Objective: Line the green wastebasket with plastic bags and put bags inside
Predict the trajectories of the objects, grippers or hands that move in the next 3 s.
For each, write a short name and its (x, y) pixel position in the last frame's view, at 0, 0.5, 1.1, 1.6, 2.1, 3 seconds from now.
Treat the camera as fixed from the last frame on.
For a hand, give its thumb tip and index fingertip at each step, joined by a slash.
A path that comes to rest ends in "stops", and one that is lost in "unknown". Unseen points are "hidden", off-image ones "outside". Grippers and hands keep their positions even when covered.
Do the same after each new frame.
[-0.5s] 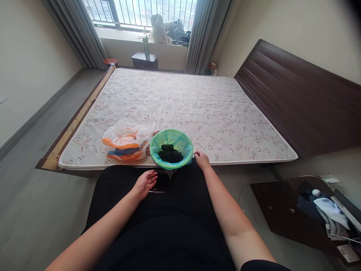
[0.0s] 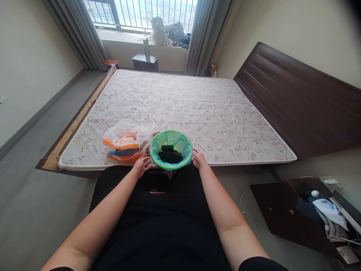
left hand: (149, 157)/(147, 155) (152, 158)/(152, 157) (152, 159)/(149, 159) (150, 158)/(151, 157) (151, 159)/(155, 157) (153, 160)/(157, 156)
right hand: (190, 151)/(192, 149) (184, 153)/(186, 151) (186, 150)/(187, 152) (187, 154)/(187, 153) (190, 154)/(188, 154) (178, 167)/(175, 167)

